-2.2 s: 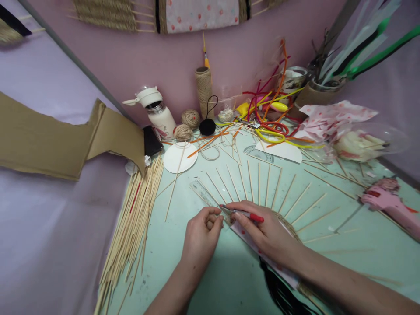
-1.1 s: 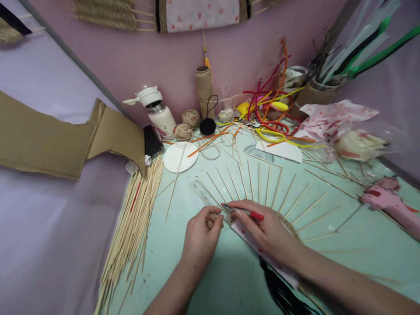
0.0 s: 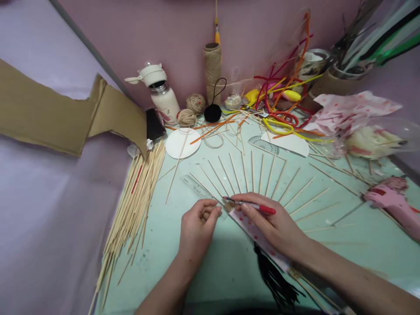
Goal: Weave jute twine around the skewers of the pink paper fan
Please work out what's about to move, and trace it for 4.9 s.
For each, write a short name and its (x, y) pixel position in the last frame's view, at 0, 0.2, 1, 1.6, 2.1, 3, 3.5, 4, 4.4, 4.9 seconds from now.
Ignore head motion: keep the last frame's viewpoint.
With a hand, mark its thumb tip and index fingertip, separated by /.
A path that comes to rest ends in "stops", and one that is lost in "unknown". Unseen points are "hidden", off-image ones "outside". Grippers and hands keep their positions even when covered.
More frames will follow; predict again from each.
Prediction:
red pen: (251, 205) (250, 205) (246, 205) (245, 204) (238, 200) (237, 199) (237, 199) (237, 199) (237, 198) (249, 196)
right hand: (242, 205)/(231, 200) (241, 206)/(230, 200) (238, 205)/(227, 201) (236, 205)/(226, 201) (231, 199)/(221, 196) (230, 199)/(221, 196) (230, 198)/(221, 196) (230, 199)/(221, 197) (230, 199)/(221, 196) (238, 196)/(227, 190)

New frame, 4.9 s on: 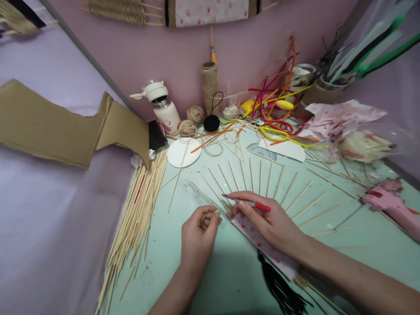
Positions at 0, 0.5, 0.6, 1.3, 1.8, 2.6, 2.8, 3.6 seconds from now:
pink paper fan with skewers and black tassel: (261, 238) (261, 238) (261, 238) (279, 248) (232, 239) (220, 232) (219, 231) (211, 223)
red pen: (249, 202) (277, 240) (282, 247) (343, 246) outside hidden hidden hidden
clear plastic ruler: (205, 199) (235, 203) (234, 207) (303, 218) (369, 218) (260, 152) (261, 154) (261, 156)
left hand: (218, 213)/(216, 211) (243, 253)/(255, 249) (245, 253)/(251, 237) (237, 233)/(239, 231) (215, 230)/(213, 219) (206, 235)/(201, 220) (205, 235)/(202, 223) (198, 236)/(197, 222)
right hand: (239, 202)/(228, 197) (256, 250)/(256, 239) (264, 255)/(264, 244) (320, 260)/(311, 232) (399, 280)/(366, 231) (269, 148)/(267, 141) (277, 155)/(272, 145) (272, 150)/(275, 139)

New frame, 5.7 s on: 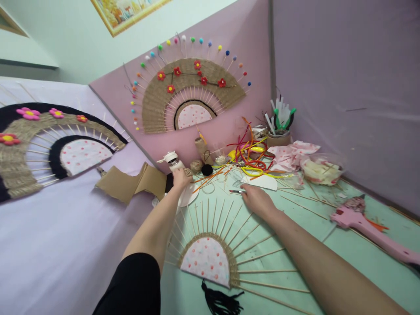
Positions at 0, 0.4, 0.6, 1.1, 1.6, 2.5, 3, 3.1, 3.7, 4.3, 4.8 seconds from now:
red pen: (238, 192) (238, 192) (240, 189) (246, 181) (249, 184) (256, 189) stops
ball of jute twine: (187, 173) (168, 155) (167, 152) (166, 116) (132, 75) hidden hidden hidden (194, 178) (190, 170) (203, 211)
left hand: (192, 176)/(187, 171) (172, 151)/(168, 153) (165, 143)/(165, 146) (155, 104)/(164, 106) (100, 58)/(123, 56) unknown
right hand: (243, 193)/(241, 190) (248, 193)/(247, 194) (249, 190)/(249, 191) (242, 185)/(243, 178) (208, 164)/(204, 168) unknown

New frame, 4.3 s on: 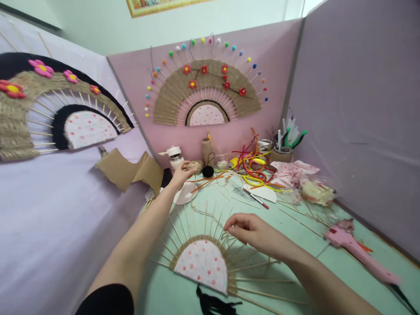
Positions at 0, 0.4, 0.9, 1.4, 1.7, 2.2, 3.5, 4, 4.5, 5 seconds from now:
ball of jute twine: (194, 168) (211, 211) (214, 222) (206, 216) (187, 208) (214, 229) (215, 228) (216, 228) (213, 231) (215, 227)
left hand: (197, 169)/(192, 164) (217, 220)/(210, 207) (217, 230)/(213, 218) (198, 212)/(203, 208) (176, 201)/(192, 204) (206, 227)/(211, 212) (220, 237)/(207, 210) (217, 239)/(213, 218) (213, 245)/(209, 218) (216, 237)/(213, 218)
right hand: (225, 228)/(225, 234) (224, 220)/(224, 223) (227, 227)/(226, 228) (237, 221)/(235, 223) (241, 218)/(240, 221) (225, 232)/(224, 224) (228, 231)/(223, 224) (229, 227)/(225, 216) (227, 235)/(224, 226) (223, 234)/(225, 224)

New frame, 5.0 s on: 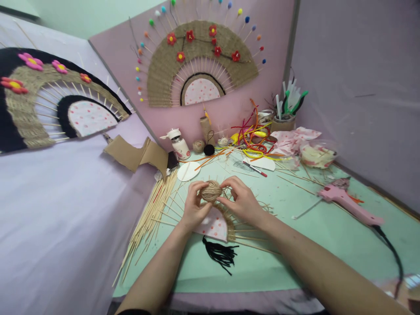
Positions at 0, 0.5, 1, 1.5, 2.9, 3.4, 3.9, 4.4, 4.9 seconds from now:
pink paper fan with skewers and black tassel: (213, 223) (213, 223) (213, 223) (213, 223) (213, 223) (213, 223) (213, 223) (208, 212) (191, 200)
ball of jute twine: (211, 192) (212, 192) (214, 191) (214, 190) (192, 149) (198, 153) (193, 157) stops
left hand: (213, 200)/(209, 185) (213, 199)/(210, 187) (213, 199)/(212, 186) (214, 199)/(212, 185) (192, 142)/(190, 142) (206, 152)/(204, 149) (183, 238)/(182, 227) (195, 228)/(190, 215) (187, 198)/(185, 194)
right hand: (219, 197)/(220, 189) (220, 198)/(221, 193) (222, 197)/(223, 198) (220, 198)/(222, 199) (234, 182)/(231, 175) (256, 167)/(256, 164) (227, 196)/(225, 195) (228, 198)/(225, 196) (233, 188)/(226, 186)

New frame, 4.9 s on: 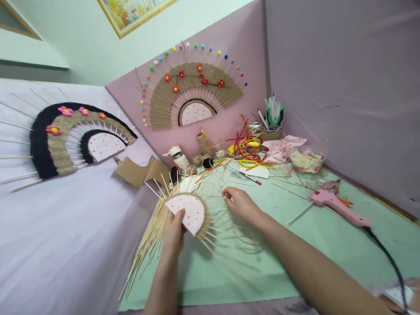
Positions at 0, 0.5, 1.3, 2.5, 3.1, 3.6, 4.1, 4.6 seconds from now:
pink paper fan with skewers and black tassel: (188, 211) (183, 209) (176, 207) (206, 207) (208, 207) (193, 200) (184, 215) (197, 218)
right hand: (228, 198)/(222, 196) (246, 177)/(243, 172) (242, 173)/(243, 169) (231, 181)/(235, 182) (217, 200)/(212, 194) (227, 188)/(227, 192) (239, 172)/(241, 179) (228, 183)/(230, 188)

